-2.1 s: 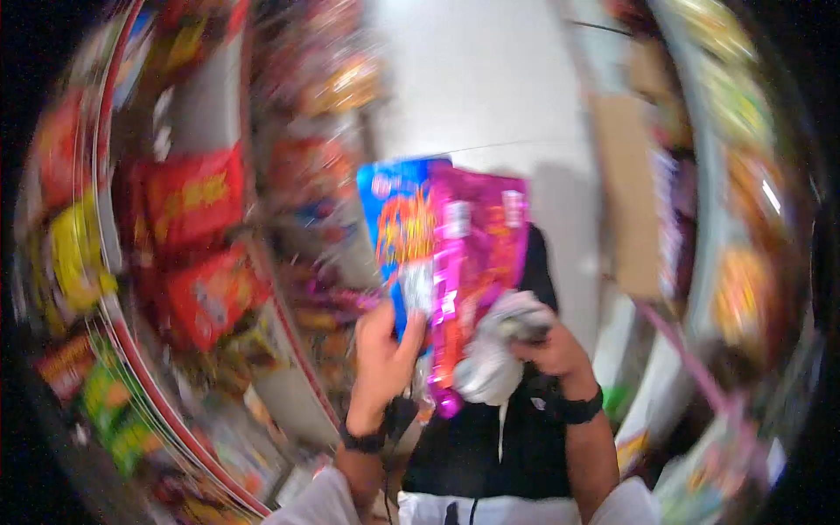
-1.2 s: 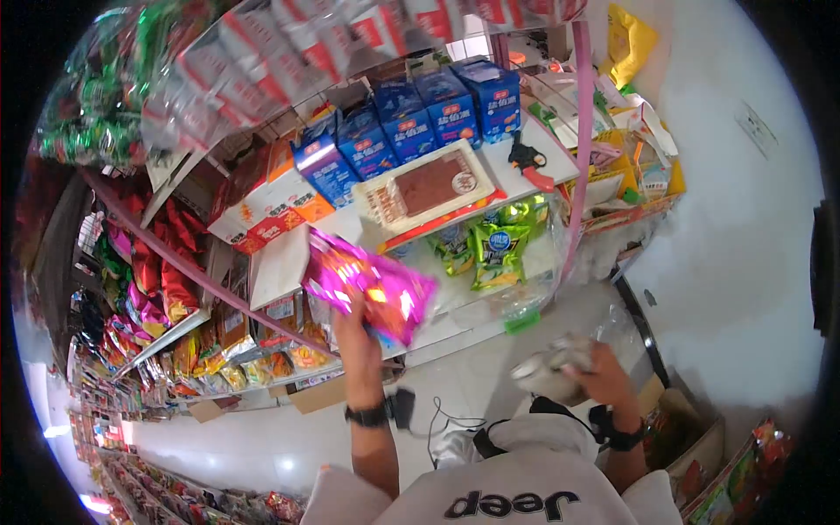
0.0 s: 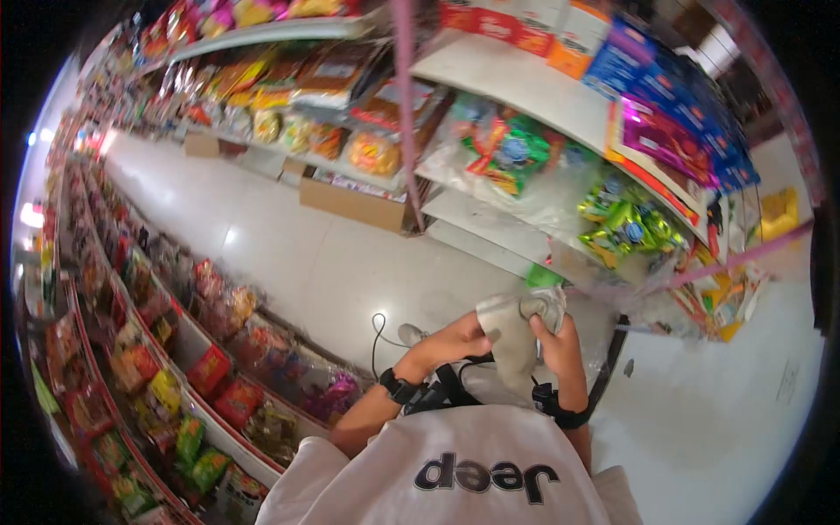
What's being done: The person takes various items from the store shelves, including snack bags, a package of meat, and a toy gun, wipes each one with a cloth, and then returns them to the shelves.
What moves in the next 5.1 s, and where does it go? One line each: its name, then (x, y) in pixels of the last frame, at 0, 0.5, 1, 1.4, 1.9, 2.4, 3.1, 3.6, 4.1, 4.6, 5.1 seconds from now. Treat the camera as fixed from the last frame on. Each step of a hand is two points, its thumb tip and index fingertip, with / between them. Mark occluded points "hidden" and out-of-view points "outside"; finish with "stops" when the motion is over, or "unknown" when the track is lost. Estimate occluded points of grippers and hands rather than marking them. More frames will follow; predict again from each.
grey cloth: (518, 331) (333, 294) (240, 178) (217, 151) (161, 157) (142, 161) (127, 139) (117, 134) (116, 131) (115, 130) (118, 143)
left hand: (495, 340)/(513, 308) (307, 298)/(321, 291) (231, 191)/(222, 176) (207, 151)/(202, 141) (154, 158)/(150, 152) (140, 164)/(136, 161) (128, 142)/(122, 139) (116, 137)/(115, 127) (113, 138)/(117, 123) (112, 141)/(115, 124) (162, 95)/(161, 94)
right hand: (529, 316)/(527, 309) (332, 282)/(344, 275) (248, 186)/(248, 181) (224, 145)/(232, 147) (169, 154)/(172, 156) (144, 160)/(148, 162) (126, 141)/(130, 141) (117, 136)/(120, 135) (116, 131)/(118, 131) (116, 127)/(118, 130) (117, 143)/(118, 146)

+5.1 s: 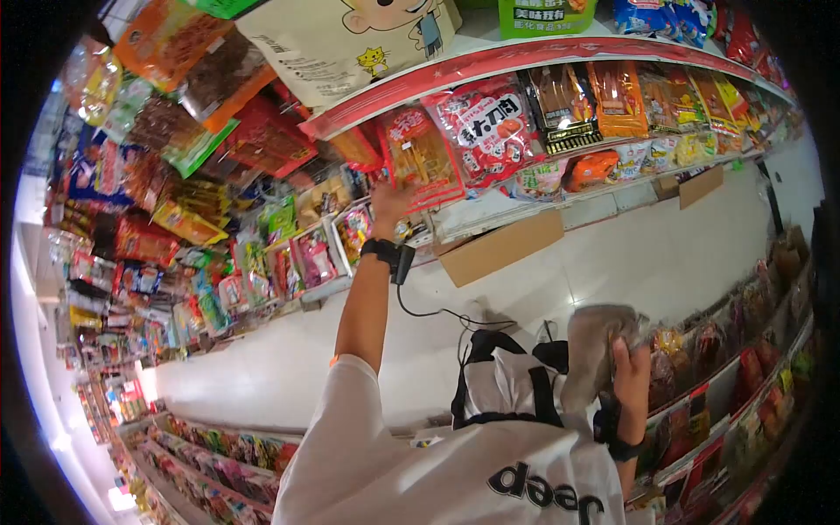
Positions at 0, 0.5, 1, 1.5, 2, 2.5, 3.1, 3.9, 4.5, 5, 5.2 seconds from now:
grey cloth: (597, 345) (539, 350) (522, 347) (591, 333) (723, 305) (774, 274) (807, 226) hidden hidden hidden hidden
clear red-bordered snack packet: (419, 157) (419, 164) (411, 167) (413, 185) (713, 270) (782, 235) (796, 207) hidden hidden hidden hidden
left hand: (412, 182)/(391, 186) (398, 178)/(388, 186) (377, 178)/(373, 179) (380, 206)/(379, 197) (710, 287)/(713, 282) (794, 216)/(787, 224) (806, 180)/(804, 193) unknown
right hand: (616, 343)/(611, 349) (546, 346)/(559, 347) (527, 348)/(541, 344) (593, 328)/(604, 333) (730, 293)/(719, 289) (779, 276)/(775, 269) (810, 227)/(806, 224) unknown

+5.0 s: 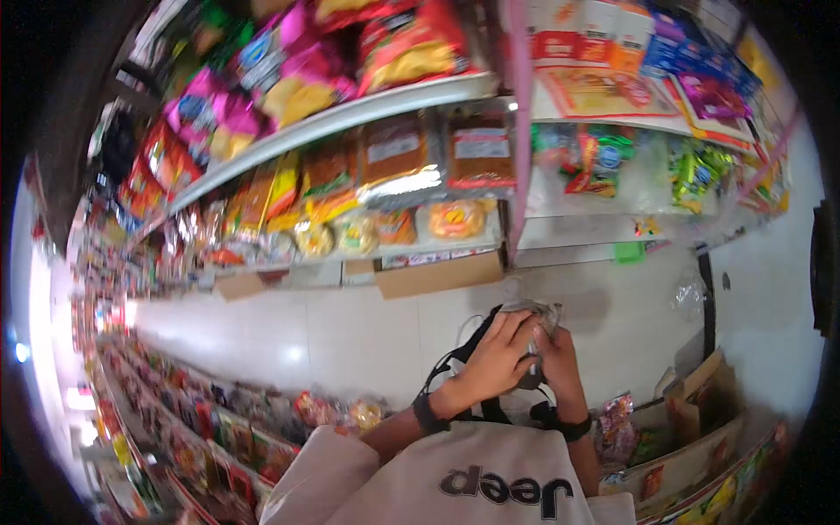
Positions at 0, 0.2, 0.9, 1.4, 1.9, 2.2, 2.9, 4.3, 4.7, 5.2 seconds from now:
grey cloth: (535, 336) (472, 355) (234, 380) (176, 350) (145, 335) (132, 320) (123, 341) (108, 334) (109, 329) (108, 324)
left hand: (531, 359)/(538, 319) (472, 388)/(464, 339) (231, 386)/(207, 362) (178, 356)/(166, 347) (149, 337)/(140, 334) (133, 326)/(125, 320) (125, 341)/(120, 342) (109, 335)/(106, 335) (110, 330)/(107, 330) (108, 324)/(106, 326)
right hand: (536, 326)/(528, 332) (470, 341)/(470, 346) (238, 376)/(242, 375) (176, 351)/(183, 352) (145, 335)/(148, 333) (135, 322)/(137, 322) (124, 341)/(124, 340) (108, 334)/(109, 335) (109, 330)/(110, 329) (108, 325)/(109, 325)

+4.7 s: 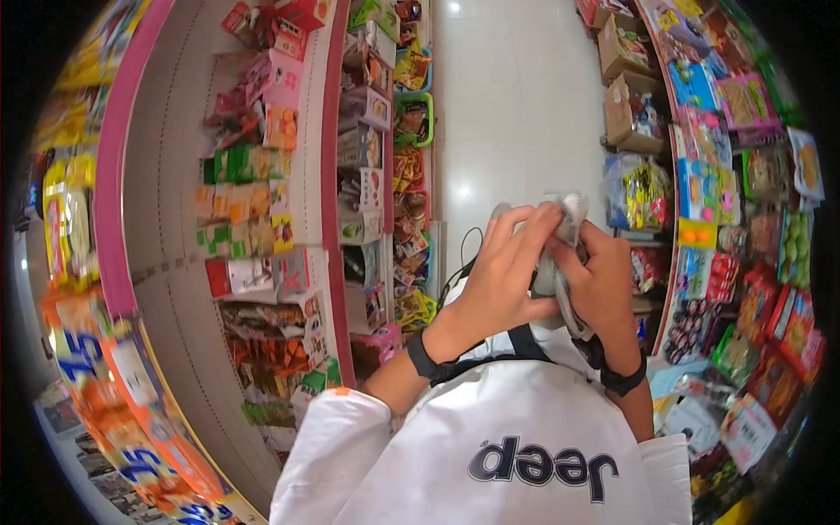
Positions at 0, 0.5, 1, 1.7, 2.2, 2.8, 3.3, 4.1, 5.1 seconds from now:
grey cloth: (558, 259) outside outside hidden hidden hidden hidden hidden outside
left hand: (549, 294)/(553, 212) outside outside unknown
right hand: (555, 243)/(558, 233) outside outside unknown

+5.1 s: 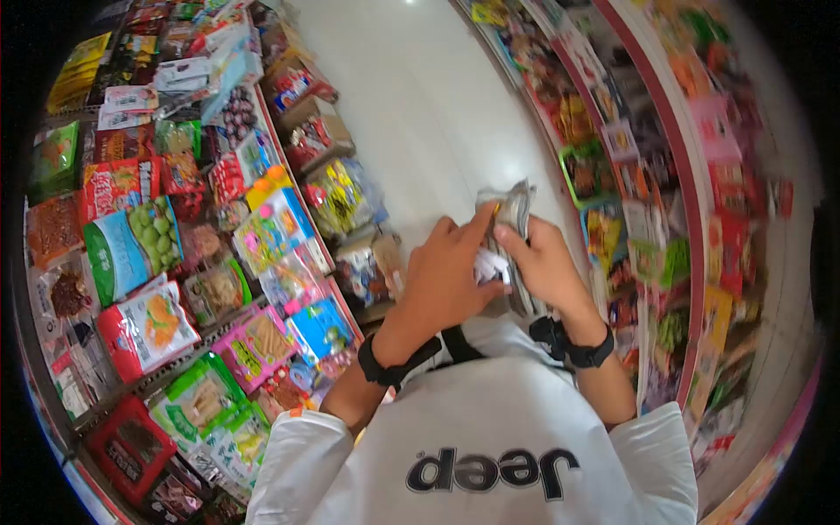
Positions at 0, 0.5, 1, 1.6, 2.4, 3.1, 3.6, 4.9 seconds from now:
grey cloth: (512, 243) outside outside hidden hidden hidden hidden hidden
small white snack packets: (491, 265) (320, 7) outside hidden hidden hidden hidden hidden
left hand: (499, 288)/(494, 202) (339, 20)/outside outside unknown
right hand: (499, 228)/(499, 227) (337, 2)/(351, 5) outside unknown

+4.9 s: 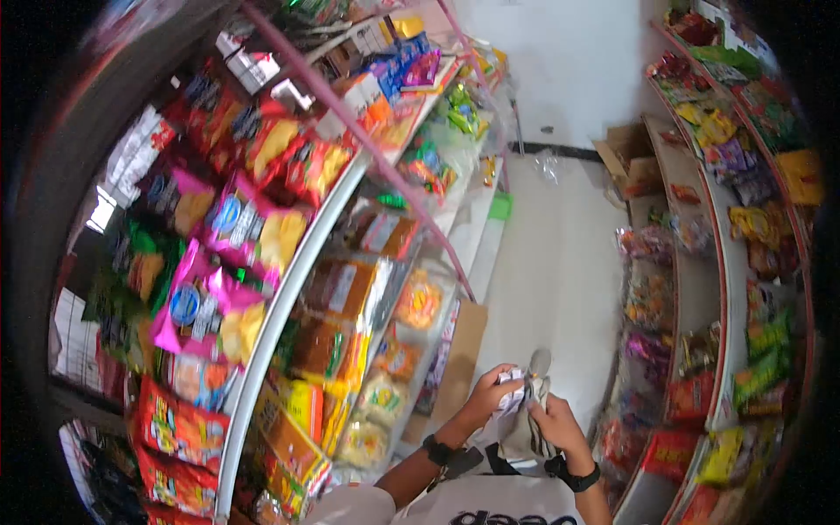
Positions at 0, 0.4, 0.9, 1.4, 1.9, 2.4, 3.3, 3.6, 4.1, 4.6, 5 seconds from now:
grey cloth: (528, 417) (557, 210) (581, 144) (589, 106) (652, 142) (649, 132) (646, 138) (652, 145) (665, 128) (672, 141) (666, 137)
small white snack packets: (509, 390) (452, 168) hidden hidden hidden hidden hidden hidden hidden hidden hidden
left hand: (522, 380)/(523, 370) (464, 161)/(456, 155) (405, 85)/(388, 84) (588, 105)/(591, 91) (646, 141)/(670, 130) (640, 138)/(665, 124) (639, 144)/(652, 128) (644, 145)/(654, 127) (655, 141)/(670, 118) (665, 141)/(683, 126) (658, 135)/(674, 121)
right hand: (531, 405)/(530, 404) (558, 206)/(560, 213) (582, 135)/(584, 143) (587, 104)/(588, 110) (655, 145)/(654, 152) (650, 127)/(652, 138) (638, 129)/(655, 146) (652, 146)/(661, 152) (670, 133)/(672, 137) (674, 147)/(673, 147) (670, 146)/(666, 142)

